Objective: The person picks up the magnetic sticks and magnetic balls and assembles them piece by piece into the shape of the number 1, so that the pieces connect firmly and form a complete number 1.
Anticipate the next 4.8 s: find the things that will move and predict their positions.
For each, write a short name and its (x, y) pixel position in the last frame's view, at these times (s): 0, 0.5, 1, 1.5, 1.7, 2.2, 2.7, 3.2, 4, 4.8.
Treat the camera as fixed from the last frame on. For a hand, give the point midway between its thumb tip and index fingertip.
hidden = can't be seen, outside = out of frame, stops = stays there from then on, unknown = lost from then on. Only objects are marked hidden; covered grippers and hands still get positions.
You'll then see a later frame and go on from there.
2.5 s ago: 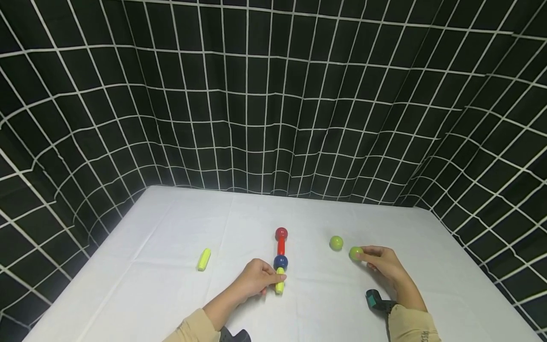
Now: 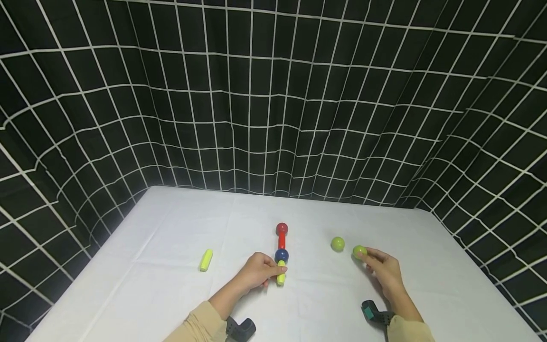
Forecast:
green magnetic ball: (359, 253) (354, 254) (343, 257) (330, 263) (324, 265) (310, 271) (298, 281) (287, 291) (279, 293) (279, 291)
right hand: (367, 252) (362, 253) (350, 256) (336, 262) (331, 264) (315, 271) (302, 282) (291, 293) (284, 295) (285, 293)

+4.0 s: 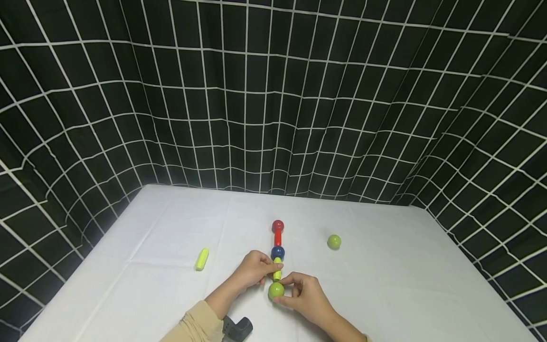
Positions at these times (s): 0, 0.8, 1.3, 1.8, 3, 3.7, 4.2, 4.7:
left hand: (284, 271) (285, 271) (285, 271) (282, 268) (211, 238) (206, 256) (210, 260) (213, 253)

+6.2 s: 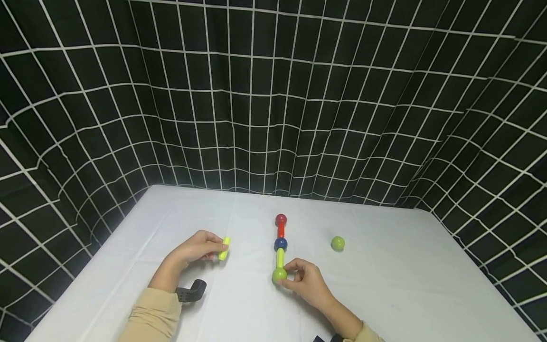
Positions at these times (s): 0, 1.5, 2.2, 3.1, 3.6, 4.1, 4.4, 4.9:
yellow magnetic stick: (224, 249) (262, 279) (265, 282) (276, 289) stops
left hand: (232, 248) (271, 279) (274, 282) (283, 290) stops
right hand: (286, 279) (284, 270) (285, 270) (284, 270) (284, 270) (287, 267) (298, 257) (323, 243)

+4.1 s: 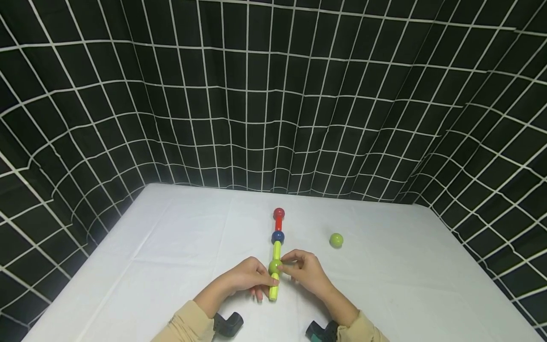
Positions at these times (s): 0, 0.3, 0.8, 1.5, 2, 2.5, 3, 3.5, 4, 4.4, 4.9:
green magnetic ball: (336, 240) (336, 240) (336, 240) (335, 240) (335, 243) (337, 244) (336, 244) (337, 245) (334, 250) (329, 254) (316, 266)
right hand: (285, 265) (296, 255) (321, 241) (340, 235) (340, 241) (341, 242) (341, 242) (342, 244) (340, 249) (335, 254) (321, 267)

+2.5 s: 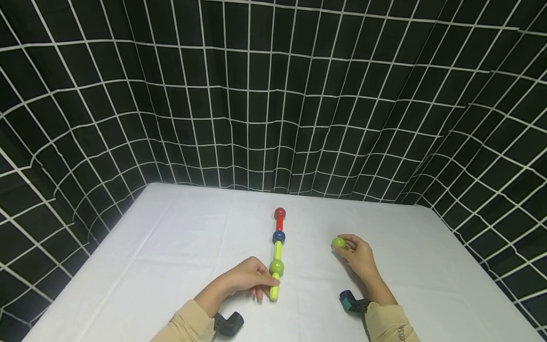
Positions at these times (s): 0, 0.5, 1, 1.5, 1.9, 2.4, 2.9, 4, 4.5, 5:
green magnetic ball: (338, 244) (337, 245) (338, 245) (335, 251) (330, 255) (317, 267) (307, 278) (276, 305) (275, 304) (273, 302)
right hand: (342, 243) (342, 242) (343, 244) (341, 250) (336, 254) (322, 267) (311, 280) (279, 308) stops

